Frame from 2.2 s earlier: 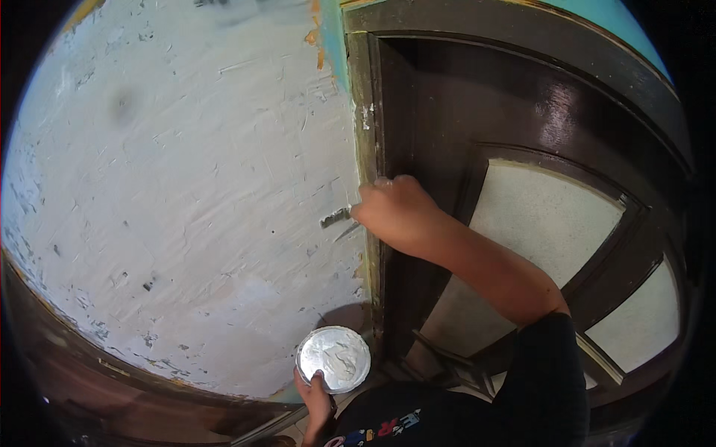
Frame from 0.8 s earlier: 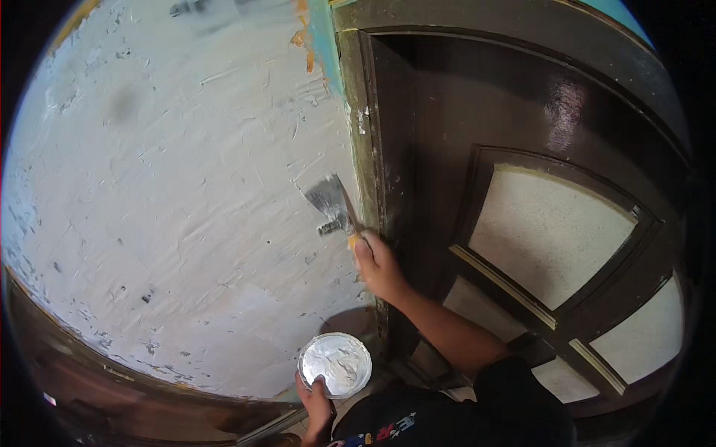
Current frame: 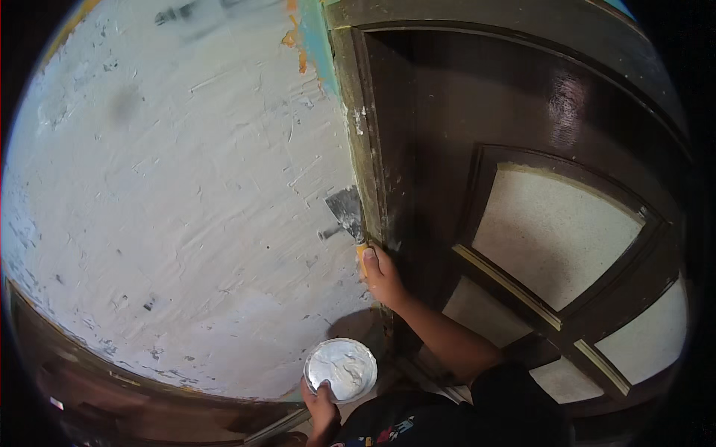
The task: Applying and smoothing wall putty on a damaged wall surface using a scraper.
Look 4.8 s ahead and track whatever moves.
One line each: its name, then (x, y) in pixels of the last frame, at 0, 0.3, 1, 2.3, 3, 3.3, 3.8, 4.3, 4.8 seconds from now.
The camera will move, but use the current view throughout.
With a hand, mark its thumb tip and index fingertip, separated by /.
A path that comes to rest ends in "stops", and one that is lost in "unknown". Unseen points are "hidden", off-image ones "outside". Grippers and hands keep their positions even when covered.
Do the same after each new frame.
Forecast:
metal scraper with yellow handle: (354, 223) (360, 264) (343, 236) (355, 233) (353, 332) (344, 341) (324, 330) (321, 351) (364, 273)
round tub of white putty: (340, 371) (335, 371) (326, 373) (335, 368) (290, 345) (289, 348) (298, 358) (302, 355) (335, 374)
left hand: (325, 385)/(312, 371) (322, 384)/(310, 370) (314, 387)/(302, 373) (320, 385)/(306, 370) (279, 368)/(258, 356) (286, 377)/(262, 370) (296, 385)/(273, 380) (296, 379)/(276, 369) (322, 391)/(309, 380)
right hand: (369, 264)/(362, 270) (374, 288)/(368, 290) (359, 261)/(355, 270) (374, 263)/(370, 273) (386, 338)/(374, 325) (382, 349)/(367, 336) (364, 345)/(345, 331) (364, 354)/(343, 349) (376, 291)/(363, 294)

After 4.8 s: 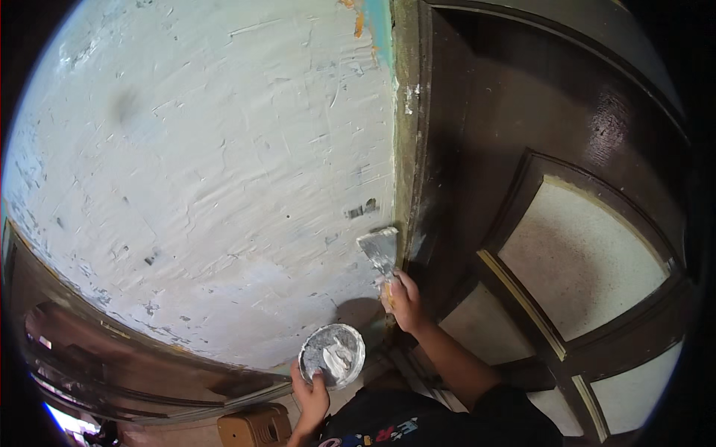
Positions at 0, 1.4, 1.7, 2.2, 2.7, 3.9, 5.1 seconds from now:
metal scraper with yellow handle: (383, 259) (370, 238) (381, 260) (374, 233) (362, 234) (376, 225) (364, 226)
round tub of white putty: (331, 356) (343, 366) (340, 370) (340, 369) (343, 368) (340, 366) (338, 367)
left hand: (315, 372)/(304, 358) (327, 380)/(315, 366) (324, 384)/(314, 370) (325, 384)/(314, 370) (327, 383)/(316, 370) (321, 382)/(305, 367) (321, 381)/(308, 367)
right hand: (392, 280)/(378, 280) (373, 255)/(370, 271) (384, 273)/(377, 284) (380, 248)/(376, 263) (374, 256)/(370, 269) (383, 248)/(376, 263) (369, 243)/(369, 260)

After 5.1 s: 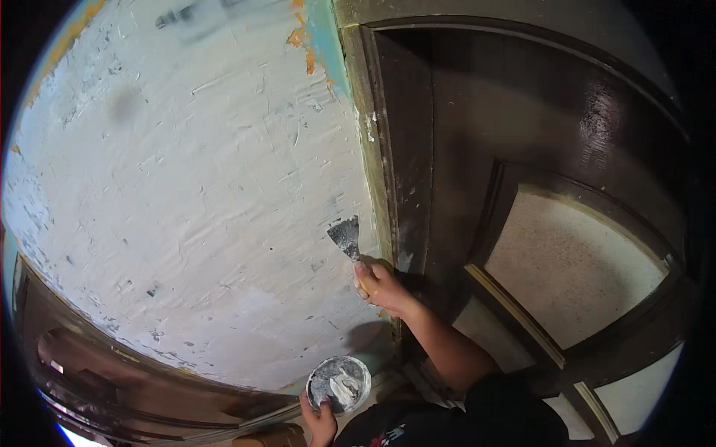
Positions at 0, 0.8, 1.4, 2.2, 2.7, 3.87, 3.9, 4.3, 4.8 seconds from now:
metal scraper with yellow handle: (351, 249) (365, 300) (361, 286) (304, 319) (362, 262) (352, 249) (354, 248) (359, 285) (360, 217)
left hand: (324, 400)/(310, 386) (329, 410)/(312, 395) (325, 416)/(309, 401) (329, 411)/(313, 397) (329, 395)/(319, 381) (323, 397)/(313, 384) (323, 397)/(314, 384) (327, 401)/(315, 387) unknown
right hand: (356, 265)/(359, 282) (369, 317)/(370, 326) (365, 296)/(345, 313) (312, 346)/(309, 343) (397, 273)/(396, 256) (359, 265)/(361, 283) (360, 267)/(361, 283) (362, 302)/(363, 308) (369, 245)/(363, 258)

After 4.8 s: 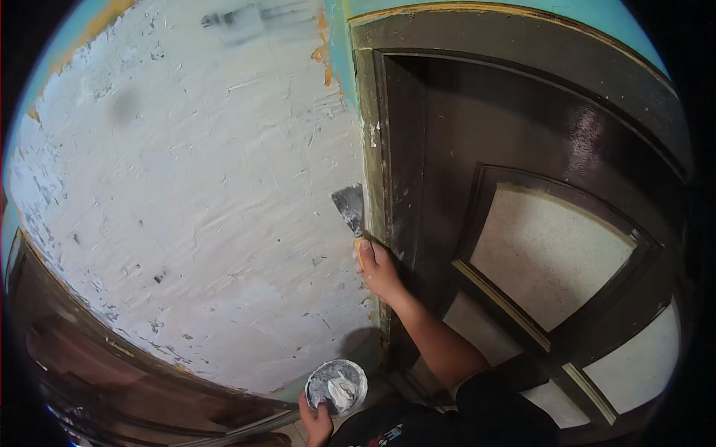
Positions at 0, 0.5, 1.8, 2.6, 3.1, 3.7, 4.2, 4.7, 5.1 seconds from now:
metal scraper with yellow handle: (355, 220) (360, 276) (355, 322) (338, 228) (368, 298) (360, 350) (329, 351) (342, 205) (335, 210)
round tub of white putty: (338, 388) (338, 389) (324, 392) (336, 394) (323, 393) (300, 393) (302, 380) (322, 379) (320, 383)
right hand: (363, 245)/(357, 258) (364, 291)/(361, 303) (361, 334)/(361, 337) (355, 261)/(354, 268) (380, 318)/(374, 322) (373, 364)/(370, 368) (354, 355)/(356, 351) (361, 240)/(359, 219) (348, 240)/(339, 223)

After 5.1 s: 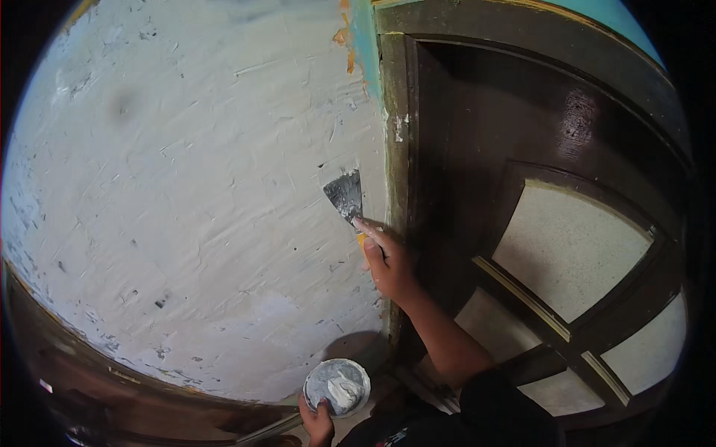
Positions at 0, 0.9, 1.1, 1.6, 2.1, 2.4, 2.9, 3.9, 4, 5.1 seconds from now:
metal scraper with yellow handle: (351, 209) (358, 261) (365, 285) (376, 209) (374, 237) (377, 266) (376, 263) (379, 294) (371, 266) (355, 196)
right hand: (367, 241)/(356, 223) (369, 286)/(361, 271) (373, 308)/(369, 294) (384, 260)/(390, 229) (380, 278)/(381, 249) (383, 300)/(383, 275) (387, 299)/(385, 275) (387, 318)/(384, 297) (381, 298)/(378, 274) (373, 247)/(370, 213)

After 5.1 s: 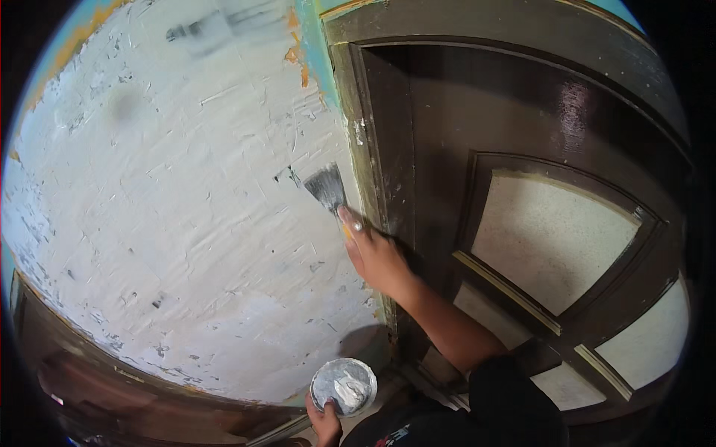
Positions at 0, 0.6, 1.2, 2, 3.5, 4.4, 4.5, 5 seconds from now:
metal scraper with yellow handle: (333, 200) (344, 230) (361, 267) (313, 178) (304, 185) (366, 285) (373, 301) (353, 244)
right hand: (354, 248)/(349, 216) (364, 270)/(357, 245) (374, 300)/(370, 276) (341, 239)/(337, 202) (329, 240)/(320, 203) (381, 309)/(376, 291) (390, 325)/(385, 308) (367, 303)/(359, 271)

